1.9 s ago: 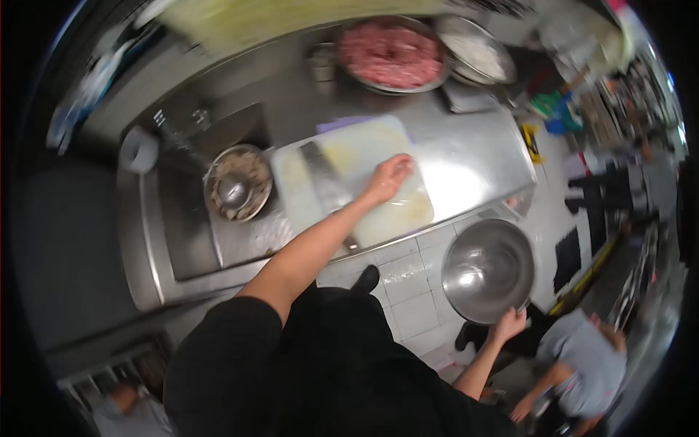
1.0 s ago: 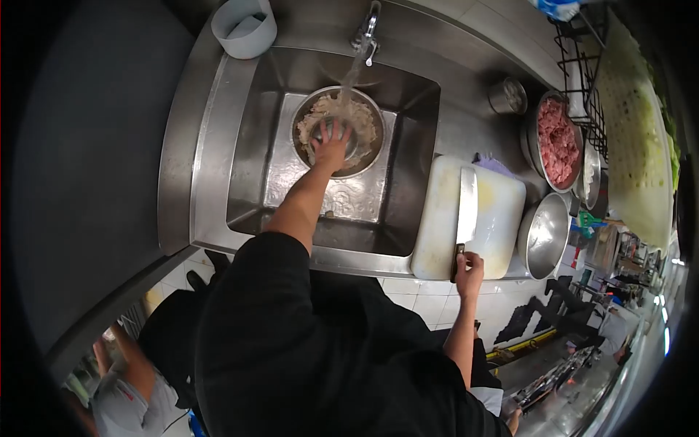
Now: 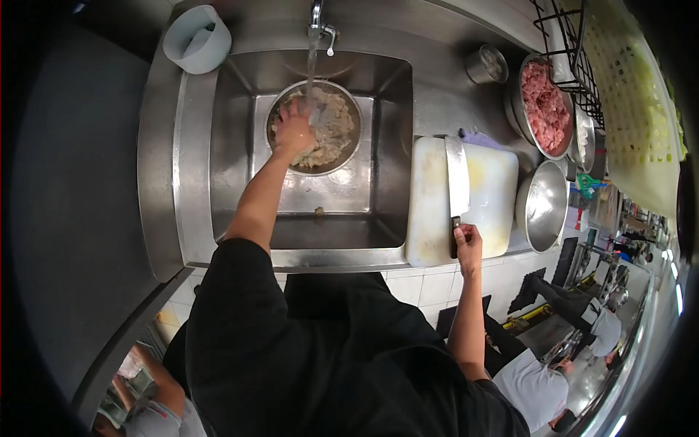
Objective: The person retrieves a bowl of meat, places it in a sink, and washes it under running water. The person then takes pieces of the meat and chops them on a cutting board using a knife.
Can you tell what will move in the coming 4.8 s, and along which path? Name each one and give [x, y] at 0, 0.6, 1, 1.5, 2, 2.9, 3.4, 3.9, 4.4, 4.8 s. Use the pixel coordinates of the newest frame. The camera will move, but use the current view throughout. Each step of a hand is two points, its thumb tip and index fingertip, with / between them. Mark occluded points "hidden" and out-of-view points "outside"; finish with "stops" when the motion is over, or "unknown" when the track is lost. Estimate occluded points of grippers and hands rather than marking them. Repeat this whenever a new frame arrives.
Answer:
black-handled kitchen knife: [459, 194] [458, 193] [458, 193] [459, 194] [476, 210] [477, 241] [478, 238] [472, 241] [469, 213] [474, 239]
small steel bowl: [305, 120] [285, 201] [280, 185] stops
handful of pale meat: hidden hidden hidden [319, 93] [457, 186] [461, 232] [460, 232] [466, 228] [470, 226] [466, 231]
left hand: [307, 130]/[310, 104] [281, 187]/[282, 179] [319, 133]/[319, 123] [322, 101]/[312, 85] [464, 190]/[458, 170] [462, 232]/[468, 227] [458, 230]/[466, 224] [458, 230]/[465, 224] [458, 230]/[464, 226] [455, 238]/[462, 229]
right hand: [457, 231]/[458, 229] [457, 228]/[457, 229] [456, 227]/[458, 229] [455, 226]/[458, 225] [474, 240]/[478, 240] [470, 269]/[474, 266] [474, 262]/[475, 261] [468, 262]/[469, 260] [464, 239]/[465, 237] [470, 261]/[471, 261]

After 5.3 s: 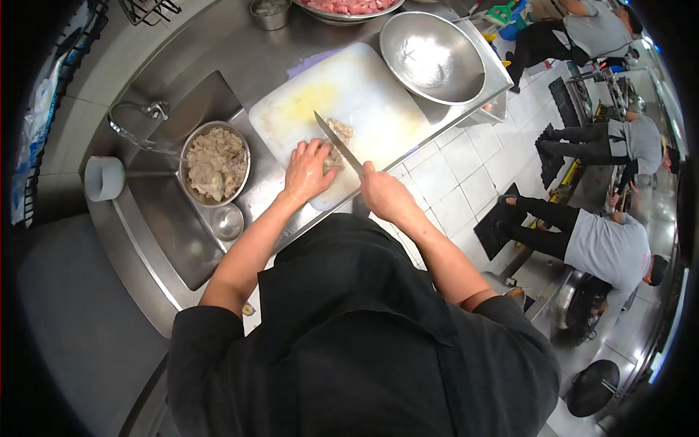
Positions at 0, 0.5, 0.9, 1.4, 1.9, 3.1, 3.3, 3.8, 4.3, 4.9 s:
black-handled kitchen knife: [348, 155] [342, 152] [340, 158] [327, 136] [321, 143] [319, 142] [325, 161] [329, 141] [318, 136] [333, 127]
left hand: [332, 168]/[329, 150] [331, 165]/[332, 154] [330, 167]/[331, 156] [327, 169]/[328, 157] [321, 169]/[324, 157] [319, 167]/[320, 161] [318, 167]/[319, 161] [324, 162]/[323, 151] [319, 171]/[321, 162] [318, 170]/[319, 158]
right hand: [365, 180]/[371, 178] [356, 177]/[361, 173] [351, 184]/[358, 181] [337, 159]/[344, 159] [343, 175]/[346, 170] [332, 173]/[337, 168] [337, 189]/[344, 184] [346, 168]/[352, 162] [338, 160]/[341, 155] [350, 156]/[356, 152]

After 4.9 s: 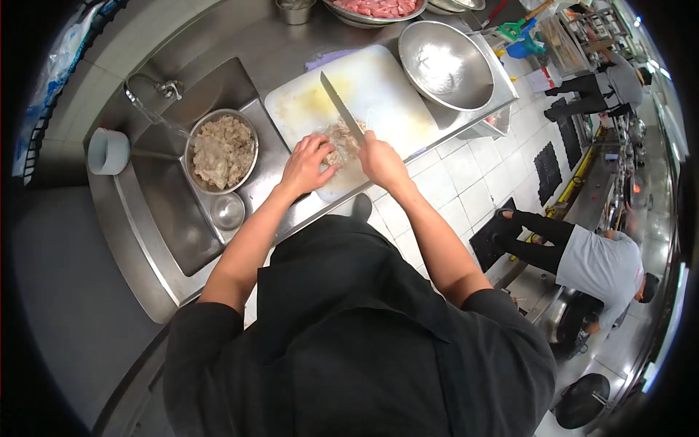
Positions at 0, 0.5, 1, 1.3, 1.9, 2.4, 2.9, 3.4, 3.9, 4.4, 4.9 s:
black-handled kitchen knife: [349, 120] [358, 157] [353, 147] [342, 142] [336, 143] [323, 128] [320, 137] [320, 129] [377, 115] [368, 141] [350, 103]
handful of pale meat: [341, 143] [343, 135] [367, 128] [367, 127] [367, 128] [366, 125] [360, 128] [363, 123] [356, 127] [366, 128] [349, 125]
left hand: [331, 161]/[333, 148] [315, 157]/[321, 147] [334, 156]/[339, 146] [332, 156]/[336, 148] [329, 156]/[332, 148] [327, 160]/[330, 152] [323, 165]/[327, 155] [321, 167]/[326, 158] [333, 146]/[338, 136] [345, 138]/[347, 132] [339, 143]/[343, 139]
right hand: [363, 149]/[369, 146] [375, 183]/[381, 181] [370, 174]/[374, 171] [363, 171]/[364, 166] [355, 166]/[358, 162] [342, 150]/[344, 146] [344, 163]/[344, 158] [337, 143]/[340, 138] [388, 144]/[393, 145] [383, 171]/[387, 168] [363, 129]/[365, 125]

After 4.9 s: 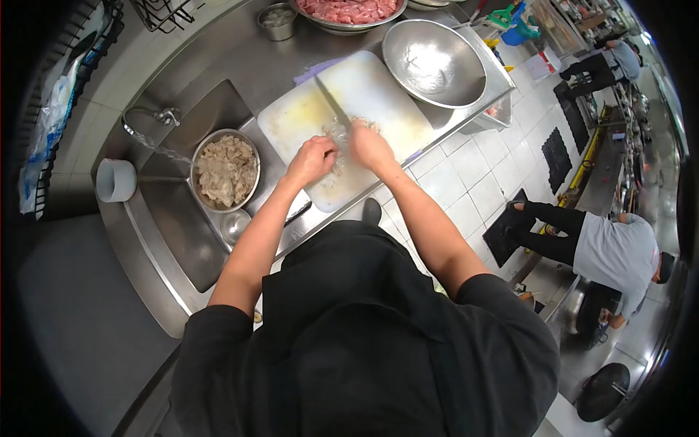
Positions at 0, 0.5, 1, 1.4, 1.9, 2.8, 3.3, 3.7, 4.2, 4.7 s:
black-handled kitchen knife: [340, 114] [335, 149] [342, 160] [321, 150] [314, 145] [343, 159] [374, 126] [345, 134] [341, 145] [340, 143]
handful of pale meat: [341, 135] [357, 135] [354, 136] [355, 133] [353, 134] [356, 134] [375, 109] [367, 115] stops
left hand: [332, 155]/[336, 151] [327, 159]/[328, 155] [328, 172]/[328, 165] [325, 172]/[327, 164] [322, 176]/[325, 167] [302, 151]/[302, 144] [248, 185]/[245, 182] [195, 163]/[194, 158] [228, 185]/[227, 181] [232, 166]/[235, 158]
right hand: [355, 139]/[357, 134] [356, 176]/[357, 171] [371, 183]/[372, 179] [348, 167]/[348, 163] [336, 166]/[338, 163] [356, 172]/[361, 169] [384, 137]/[388, 135] [360, 162]/[365, 154] [348, 160]/[355, 162] [347, 162]/[355, 164]

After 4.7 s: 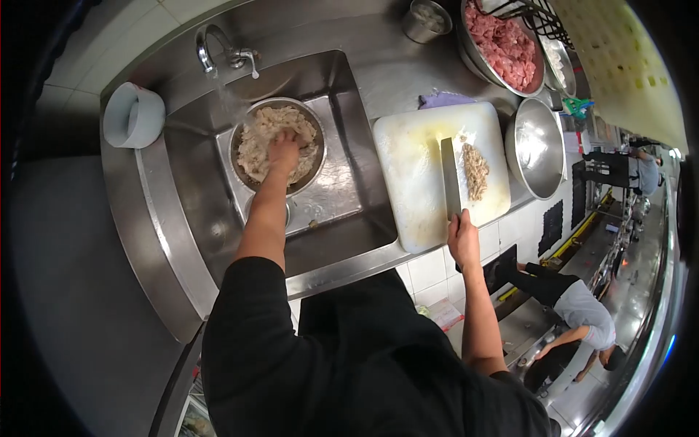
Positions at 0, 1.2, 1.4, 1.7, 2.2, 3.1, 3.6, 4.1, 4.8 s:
black-handled kitchen knife: [452, 194] [452, 190] [458, 193] [476, 203] [467, 204] [466, 193] [451, 190] [455, 201] [452, 218]
handful of pale meat: hidden [317, 131] [427, 167] [443, 200] [447, 210] [451, 207] [451, 196] stops
left hand: [292, 148]/[297, 139] [331, 139]/[315, 124] [444, 175]/[426, 145] [440, 197]/[438, 185] [448, 214]/[451, 205] [445, 218]/[452, 212] [439, 213]/[446, 207] [437, 217]/[442, 209] [432, 219]/[437, 212]
right hand: [454, 217]/[458, 220] [455, 220]/[460, 208] [461, 216]/[462, 213] [477, 226]/[477, 225] [475, 231]/[474, 225] [473, 221]/[473, 216] [464, 220]/[461, 214] [468, 230]/[466, 223] [464, 248]/[462, 242]

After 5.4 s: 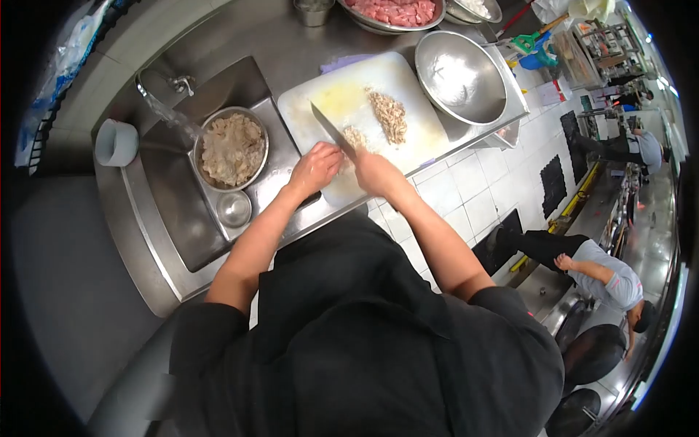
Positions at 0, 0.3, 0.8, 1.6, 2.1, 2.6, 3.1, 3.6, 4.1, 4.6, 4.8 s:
black-handled kitchen knife: [342, 142] [341, 140] [360, 136] [348, 154] [338, 136] [339, 153] [331, 134] [330, 151] [328, 142] [350, 129] [336, 166]
left hand: [338, 164]/[341, 157] [336, 166]/[340, 157] [334, 169]/[337, 162] [340, 164]/[342, 156] [338, 166]/[338, 157] [332, 166]/[336, 160] [330, 172]/[334, 166] [325, 171]/[330, 164] [323, 175]/[329, 169] [322, 172]/[323, 163] [292, 157]/[295, 152]
right hand: [363, 163]/[361, 159] [358, 173]/[360, 167] [377, 163]/[380, 159] [368, 177]/[367, 170] [354, 160]/[354, 156] [360, 182]/[359, 177] [345, 154]/[349, 153] [353, 180]/[353, 175] [343, 160]/[344, 155] [359, 147]/[365, 145] [345, 177]/[352, 174]

